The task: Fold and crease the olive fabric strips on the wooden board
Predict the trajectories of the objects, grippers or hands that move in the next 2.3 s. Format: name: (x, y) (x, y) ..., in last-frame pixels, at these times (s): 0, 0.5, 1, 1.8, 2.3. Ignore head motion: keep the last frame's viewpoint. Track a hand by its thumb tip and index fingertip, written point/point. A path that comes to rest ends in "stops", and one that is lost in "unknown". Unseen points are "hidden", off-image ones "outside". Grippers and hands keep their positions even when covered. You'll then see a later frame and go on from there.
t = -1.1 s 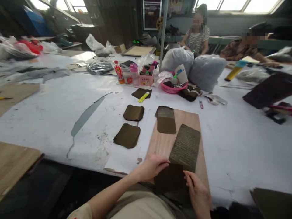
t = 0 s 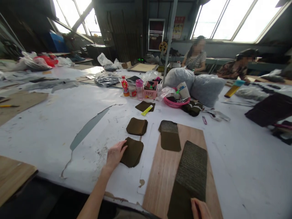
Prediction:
left hand: (125, 146)/(126, 141) (127, 147)/(126, 141) (178, 190)/(179, 190) (179, 187)/(179, 186) (179, 187)/(175, 185)

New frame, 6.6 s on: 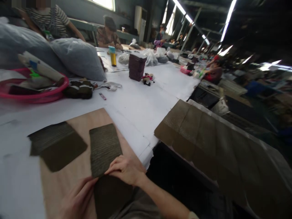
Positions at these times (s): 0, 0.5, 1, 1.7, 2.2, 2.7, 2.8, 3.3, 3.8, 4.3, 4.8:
long olive fabric strip with grey textured section: (109, 170) (107, 163) stops
right hand: (108, 175)/(107, 174) (113, 166)/(109, 165) (109, 173)/(104, 176) (108, 174)/(103, 174) (108, 175)/(103, 176) (107, 176)/(102, 176) (107, 177)/(102, 176) (107, 176)/(103, 177) (106, 177)/(102, 177) (112, 171)/(108, 173) (114, 170)/(110, 172)

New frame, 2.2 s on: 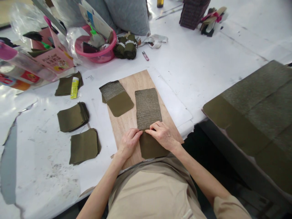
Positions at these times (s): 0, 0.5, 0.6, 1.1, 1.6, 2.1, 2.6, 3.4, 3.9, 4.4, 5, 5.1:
left hand: (139, 136)/(142, 132) (139, 136)/(143, 132) (139, 136)/(143, 132) (137, 138)/(142, 132) (139, 139)/(144, 133) (141, 139)/(145, 131) (142, 140)/(148, 131) (145, 139)/(153, 130) (146, 137)/(154, 129) (148, 136)/(156, 129) (150, 137)/(159, 128) (150, 137)/(159, 129)
right hand: (150, 132)/(146, 131) (150, 133)/(146, 131) (149, 133)/(146, 131) (149, 133)/(146, 132) (149, 133)/(146, 132) (153, 130)/(150, 130) (155, 131)/(151, 130) (159, 130)/(156, 129) (161, 129)/(158, 129) (164, 129)/(161, 129) (166, 129)/(162, 127) (166, 128)/(163, 127)

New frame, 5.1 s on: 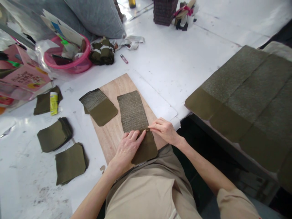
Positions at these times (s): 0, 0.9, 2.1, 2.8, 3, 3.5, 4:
left hand: (136, 141)/(145, 131) (138, 139)/(146, 130) (137, 141)/(142, 133) (135, 145)/(140, 137) (135, 145)/(139, 137) (136, 147)/(139, 140) (133, 143)/(136, 137)
right hand: (151, 130)/(148, 128) (154, 130)/(148, 129) (153, 130)/(146, 129) (146, 133)/(143, 131) (144, 135)/(143, 133) (142, 136)/(143, 133) (141, 138)/(142, 137)

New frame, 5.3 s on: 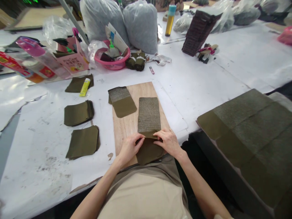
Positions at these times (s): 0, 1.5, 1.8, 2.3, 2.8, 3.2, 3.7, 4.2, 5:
left hand: (143, 139)/(144, 140) (75, 143)/(75, 140) (83, 140)/(81, 136) (145, 154)/(145, 150) (144, 156)/(144, 154) (144, 154)/(142, 155) (142, 138)/(140, 134) (142, 138)/(145, 133) (144, 137)/(142, 137)
right hand: (153, 142)/(154, 136) (157, 138)/(155, 135) (155, 141)/(153, 139) (158, 150)/(158, 148) (165, 143)/(162, 143) (150, 137)/(148, 135) (147, 137)/(148, 137) (151, 136)/(149, 138) (154, 138)/(154, 133)

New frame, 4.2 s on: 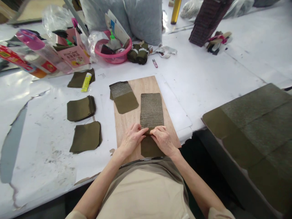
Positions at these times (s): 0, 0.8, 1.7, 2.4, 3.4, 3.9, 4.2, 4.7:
left hand: (144, 135)/(147, 130) (146, 134)/(144, 134) (146, 133)/(145, 132) (141, 132)/(143, 131) (139, 133)/(144, 132) stops
right hand: (153, 134)/(151, 136) (157, 135)/(157, 130) (148, 133)/(149, 133) stops

